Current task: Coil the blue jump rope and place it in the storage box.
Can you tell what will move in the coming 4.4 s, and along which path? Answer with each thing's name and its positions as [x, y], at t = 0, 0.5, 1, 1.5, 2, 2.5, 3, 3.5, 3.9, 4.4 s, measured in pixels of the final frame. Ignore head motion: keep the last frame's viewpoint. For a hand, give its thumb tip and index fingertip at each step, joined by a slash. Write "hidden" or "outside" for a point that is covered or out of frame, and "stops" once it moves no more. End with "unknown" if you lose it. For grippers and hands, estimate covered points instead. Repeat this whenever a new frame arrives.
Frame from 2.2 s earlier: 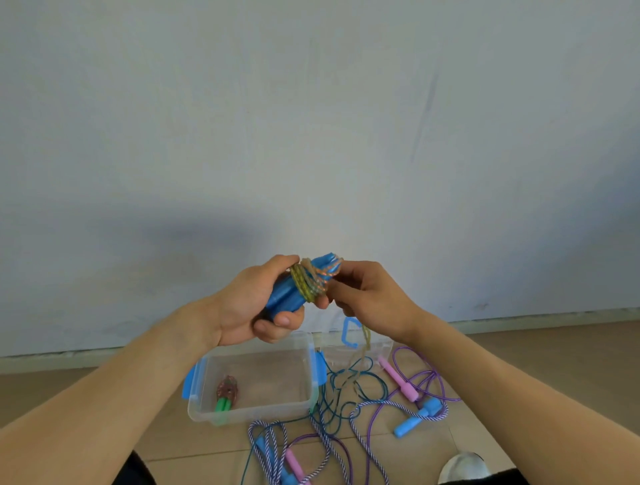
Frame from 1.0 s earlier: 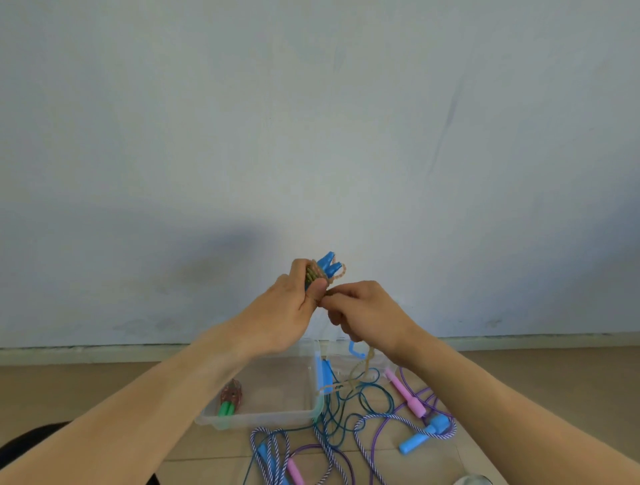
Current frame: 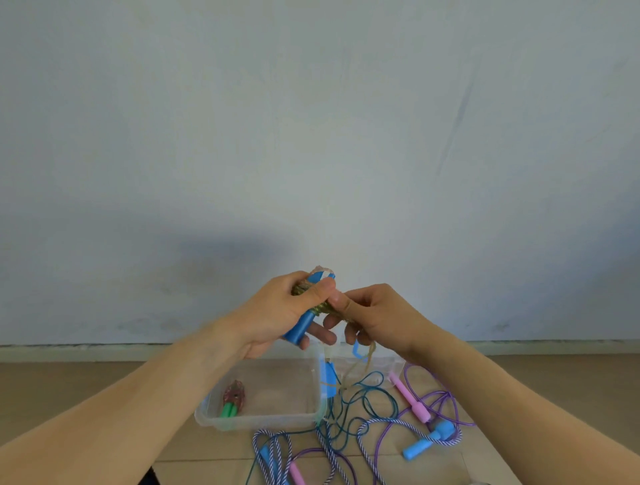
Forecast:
blue-handled jump rope with yellow-tan cord: [311, 300] [296, 289] [319, 349] [336, 342] [321, 295] [307, 289] [318, 304] [304, 275] [318, 350] [321, 308]
left hand: [336, 279]/[335, 293] [325, 280]/[306, 308] [327, 268]/[337, 352] [367, 308]/[349, 362] [309, 271]/[340, 308] [294, 262]/[315, 296] [310, 284]/[324, 314] [292, 254]/[307, 284] [325, 321]/[317, 356] [348, 265]/[349, 348]
right hand: [328, 293]/[320, 317] [323, 328]/[306, 329] [333, 334]/[327, 319] [349, 314]/[340, 312] [340, 292]/[350, 313] [322, 316]/[348, 338] [332, 334]/[353, 345] [331, 301]/[356, 318] [315, 332]/[318, 327] [350, 280]/[340, 294]

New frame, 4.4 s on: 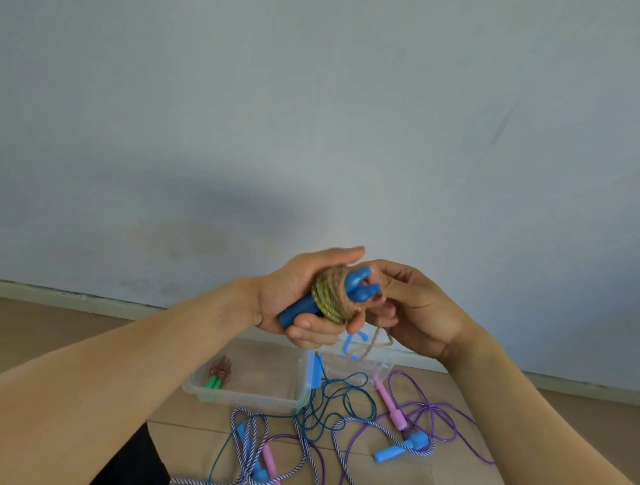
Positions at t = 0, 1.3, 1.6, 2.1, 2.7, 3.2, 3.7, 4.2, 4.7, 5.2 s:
blue-handled jump rope with yellow-tan cord: [332, 295] [316, 268] [320, 312] [333, 311] [332, 277] [325, 264] [333, 272] [335, 277] [336, 274] [327, 259]
left hand: [366, 259]/[353, 338] [306, 247]/[308, 277] [335, 270]/[313, 311] [364, 261]/[357, 344] [350, 245]/[348, 284] [350, 254]/[356, 255] [331, 245]/[341, 263] [333, 247]/[344, 273] [346, 255]/[349, 271] [355, 254]/[342, 262]
right hand: [365, 273]/[352, 285] [344, 288]/[339, 281] [331, 304]/[326, 304] [356, 269]/[352, 286] [364, 267]/[345, 263] [354, 258]/[341, 258] [362, 259]/[356, 253] [363, 264]/[364, 256] [362, 274]/[359, 264] [362, 263]/[361, 236]

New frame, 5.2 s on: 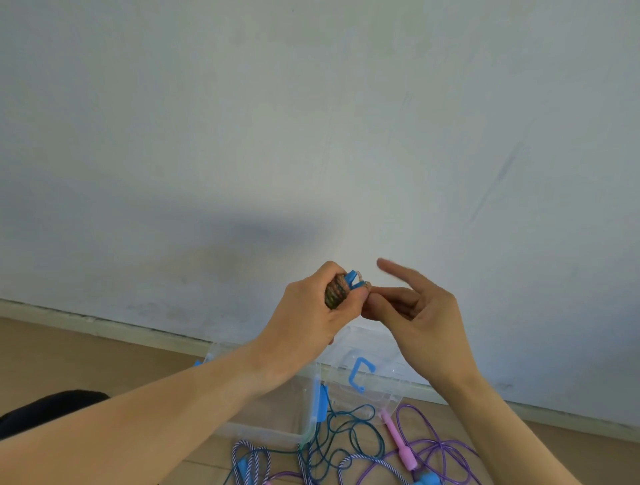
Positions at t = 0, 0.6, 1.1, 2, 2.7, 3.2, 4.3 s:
blue-handled jump rope with yellow-tan cord: [339, 291] [348, 304] [347, 307] [333, 362] [322, 370] [303, 345] [240, 377]
left hand: [367, 287]/[354, 295] [370, 313]/[348, 293] [367, 316]/[351, 301] [353, 343]/[352, 337] [356, 356]/[366, 367] [334, 330]/[329, 300] [218, 409]/[211, 373]
right hand: [374, 296]/[373, 268] [374, 314]/[362, 298] [370, 317]/[364, 301] [353, 319]/[351, 314] [359, 322]/[354, 322] [344, 301]/[341, 301] [244, 390]/[247, 389]

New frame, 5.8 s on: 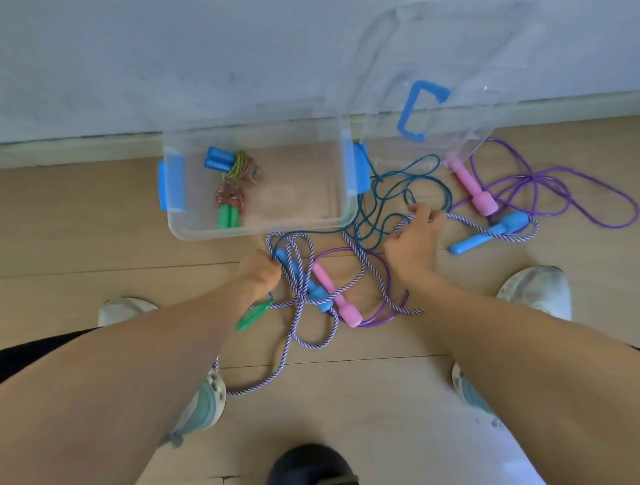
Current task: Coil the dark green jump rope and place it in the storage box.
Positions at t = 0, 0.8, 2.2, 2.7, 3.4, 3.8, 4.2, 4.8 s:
dark green jump rope with green handles: [380, 205] hidden hidden [518, 233] [436, 182] [392, 291] hidden hidden
left hand: [274, 264]/[272, 275] [391, 235]/[339, 146] outside/[363, 114] [358, 182]/[352, 199] [362, 164]/[347, 193] [432, 111]/[402, 145] outside/[490, 52] unknown
right hand: [398, 236]/[409, 211] [470, 118]/[480, 141] unknown

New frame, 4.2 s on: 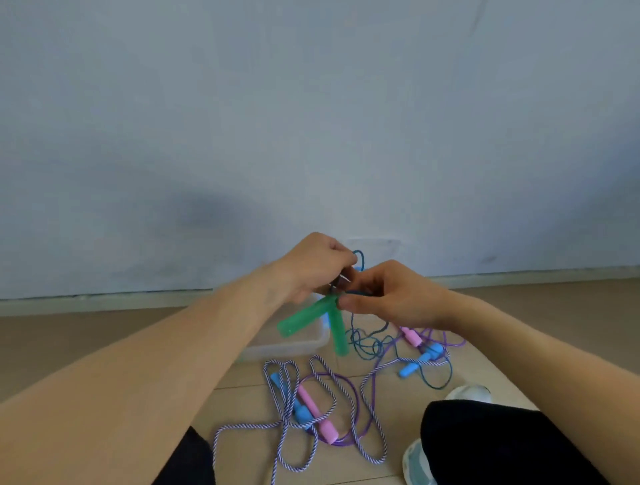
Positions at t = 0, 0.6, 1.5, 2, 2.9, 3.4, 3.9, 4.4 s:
dark green jump rope with green handles: [325, 315] [310, 316] [315, 256] [319, 206] [314, 266] [339, 233] [341, 201] [323, 223]
left hand: [352, 258]/[355, 266] [329, 238]/[336, 266] [331, 259]/[334, 281] [328, 207]/[318, 228] [319, 280]/[295, 290] [350, 239]/[333, 261] [351, 195]/[342, 220] [337, 231]/[328, 243]
right hand: [337, 297]/[346, 312] [305, 265]/[329, 289] [343, 220]/[344, 236] [355, 234]/[331, 238] [468, 238]/[485, 215] [348, 205]/[331, 227] [356, 186]/[346, 205] [340, 234]/[338, 255]

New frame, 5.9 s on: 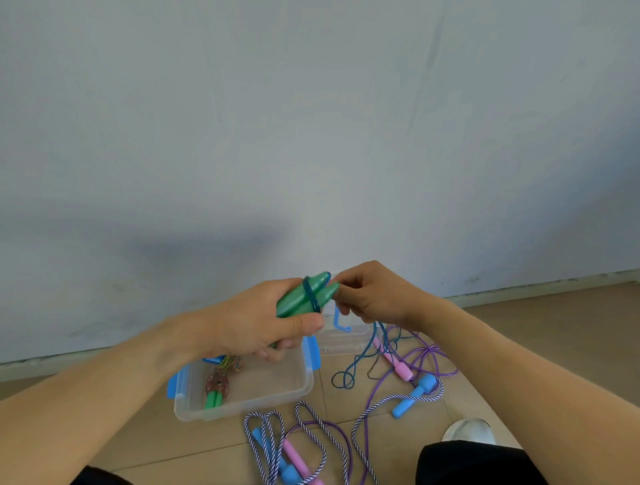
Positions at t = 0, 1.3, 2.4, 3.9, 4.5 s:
dark green jump rope with green handles: [308, 296] [314, 284] [300, 290] [315, 371] [311, 289]
left hand: [324, 321]/[325, 312] [339, 318]/[322, 313] [309, 318]/[301, 314] [305, 398]/[293, 378] [311, 259]/[321, 311]
right hand: [319, 284]/[327, 308] [327, 271]/[332, 277] [322, 329]/[327, 349] [316, 358]/[330, 338] [331, 285]/[339, 297]

